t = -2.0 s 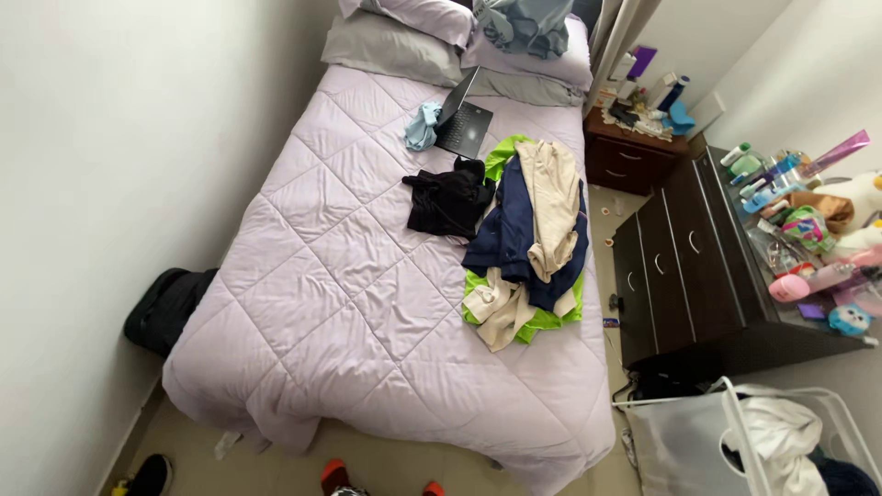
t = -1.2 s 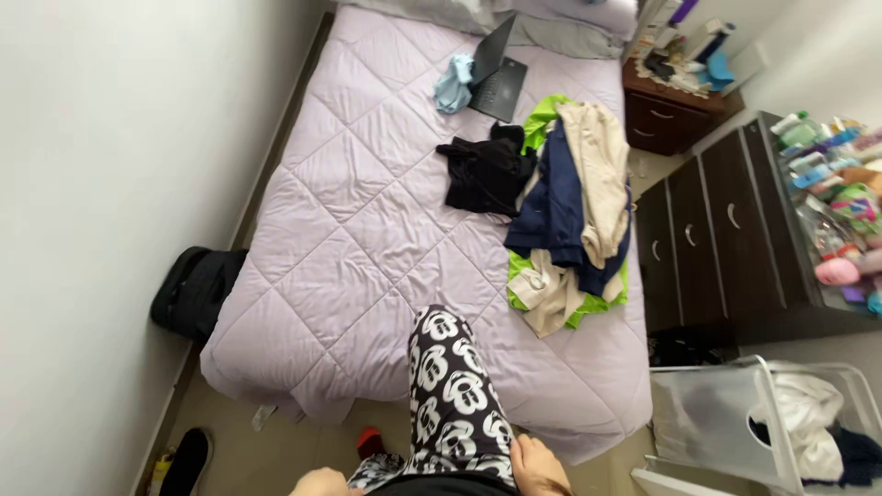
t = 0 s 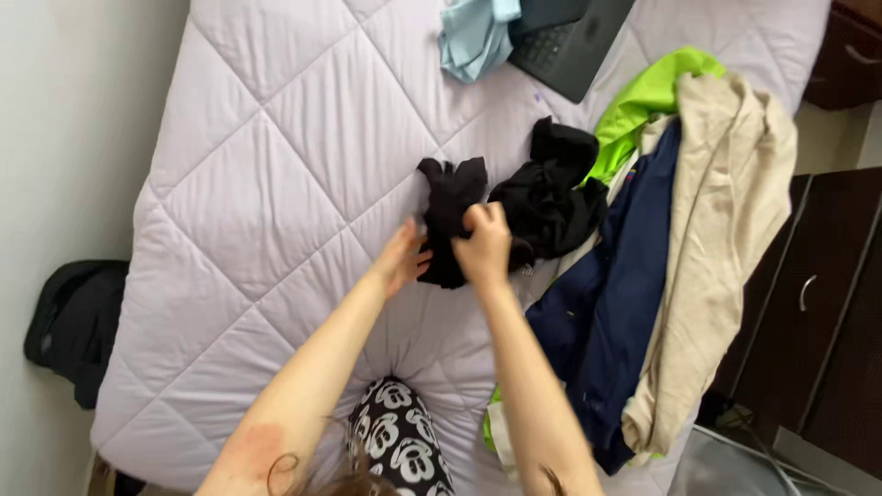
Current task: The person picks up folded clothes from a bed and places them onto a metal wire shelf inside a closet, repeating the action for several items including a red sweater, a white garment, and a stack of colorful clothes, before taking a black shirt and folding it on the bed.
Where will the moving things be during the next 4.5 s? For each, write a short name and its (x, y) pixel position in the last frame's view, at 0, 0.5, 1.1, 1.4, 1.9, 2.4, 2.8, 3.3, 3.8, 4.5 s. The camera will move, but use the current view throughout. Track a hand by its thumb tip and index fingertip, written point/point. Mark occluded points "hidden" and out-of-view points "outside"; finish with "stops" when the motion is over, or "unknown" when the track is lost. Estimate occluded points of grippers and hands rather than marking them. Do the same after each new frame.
black short-sleeved T-shirt: (452, 220) (367, 267) (344, 279) (362, 296) (383, 329) (116, 467) outside outside (226, 394) outside
left hand: (413, 216)/(413, 223) (333, 230)/(321, 226) (208, 236)/(194, 243) (234, 244)/(198, 228) (329, 270)/(329, 252) outside outside outside (46, 309)/(95, 292) unknown
right hand: (458, 235)/(469, 228) (401, 282)/(431, 257) (452, 295)/(463, 313) (439, 295)/(440, 306) (429, 349)/(433, 361) (535, 408)/(496, 410) unknown

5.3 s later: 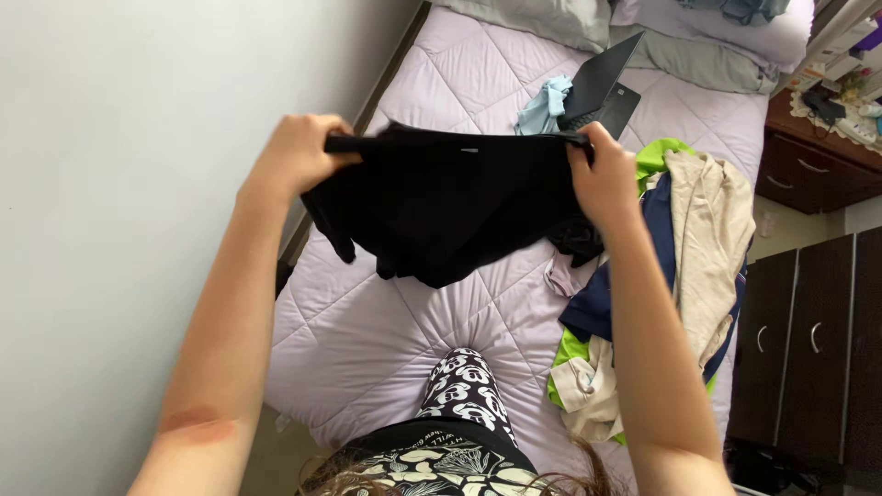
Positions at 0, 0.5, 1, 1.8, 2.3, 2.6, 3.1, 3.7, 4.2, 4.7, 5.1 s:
black short-sleeved T-shirt: (448, 197) (448, 228) (459, 194) (454, 232) (446, 243) (439, 275) (433, 280) (446, 241) (445, 245) (432, 280) (437, 255)
left hand: (358, 161)/(352, 145) (301, 157)/(279, 154) (380, 83)/(366, 74) (367, 303)/(355, 309) (342, 304)/(332, 311) (329, 350)/(316, 356) (321, 344)/(303, 330) (377, 231)/(348, 222) (351, 274)/(341, 280) (319, 310)/(310, 304) (357, 226)/(342, 215)
right hand: (571, 148)/(572, 142) (637, 228)/(633, 245) (579, 127)/(594, 135) (498, 328)/(511, 337) (518, 344)/(528, 354) (520, 395)/(525, 400) (518, 403)/(531, 400) (528, 271)/(552, 271) (516, 314)/(521, 324) (535, 365)/(544, 371) (542, 277)/(543, 283)

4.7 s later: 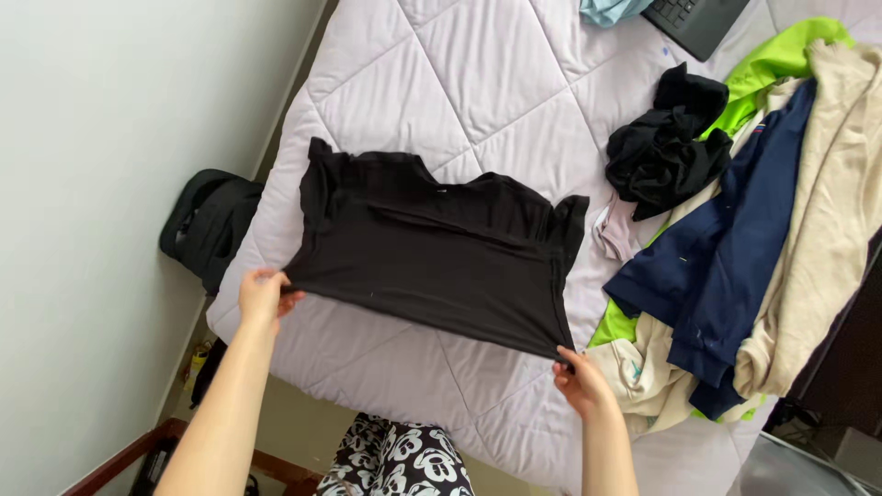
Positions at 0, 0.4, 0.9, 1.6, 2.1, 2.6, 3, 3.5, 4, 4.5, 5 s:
black short-sleeved T-shirt: (434, 251) (442, 216) (436, 214) (393, 190) (432, 191) (424, 189) (409, 184) stops
black long-sleeved top: (668, 145) (668, 145) (668, 145) (668, 145) (668, 145) (675, 151) (546, 191) (465, 314) (345, 466) outside outside
left hand: (285, 283)/(273, 273) (328, 166)/(307, 146) (344, 202)/(307, 201) (337, 190)/(330, 185) (440, 256)/(446, 207) (417, 224)/(435, 213) (491, 258)/(470, 185) (417, 273)/(424, 254) (227, 459)/(186, 319) (239, 483)/(268, 474) outside
right hand: (557, 348)/(568, 355) (583, 241)/(582, 245) (536, 241)/(558, 234) (428, 228)/(449, 206) (538, 220)/(551, 217) (619, 186)/(629, 169) (543, 246)/(563, 236) (578, 277)/(578, 257) (547, 495)/(580, 420) unknown

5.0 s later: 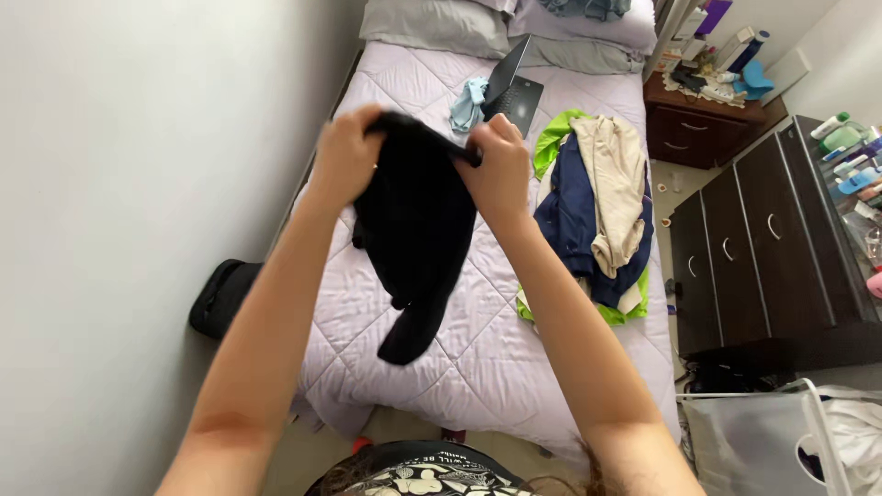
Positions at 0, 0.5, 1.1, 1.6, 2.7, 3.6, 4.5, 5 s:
black long-sleeved top: (413, 220) (400, 158) (448, 180) (443, 185) (444, 244) (465, 243) (426, 268) (439, 259)
left hand: (386, 131)/(391, 122) (334, 71)/(342, 62) (302, 75)/(306, 93) (315, 91)/(313, 102) (488, 167)/(482, 141) (390, 219)/(397, 213) (380, 219)/(407, 203) (391, 208)/(386, 191)
right hand: (451, 156)/(476, 155) (520, 184)/(523, 170) (562, 184)/(562, 183) (614, 163)/(599, 153) (483, 194)/(478, 193) (570, 208)/(601, 185) (488, 253)/(492, 233) (551, 205)/(542, 203)

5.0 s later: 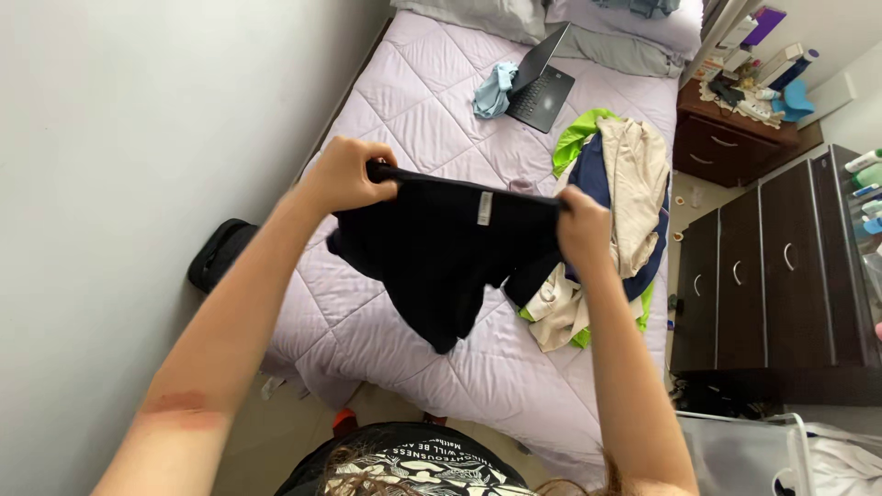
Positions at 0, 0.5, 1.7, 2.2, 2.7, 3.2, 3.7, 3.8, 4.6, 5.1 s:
black long-sleeved top: (441, 248) (460, 213) (482, 181) (481, 183) (490, 200) (484, 222) (461, 199) (473, 192) (501, 163) (464, 258)
left hand: (397, 189)/(394, 171) (346, 118)/(353, 111) (378, 92)/(383, 86) (395, 96)/(368, 83) (408, 98)/(389, 86) (413, 119)/(396, 120) (515, 167)/(496, 139) (499, 151)/(496, 130) (469, 88)/(478, 90) (417, 278)/(434, 268)
right hand: (564, 207)/(555, 203) (588, 196)/(595, 190) (609, 169)/(631, 134) (614, 134)/(646, 151) (631, 123)/(646, 132) (619, 146)/(630, 135) (520, 152)/(508, 142) (509, 168)/(567, 97) (547, 125)/(570, 137) (487, 310)/(479, 293)

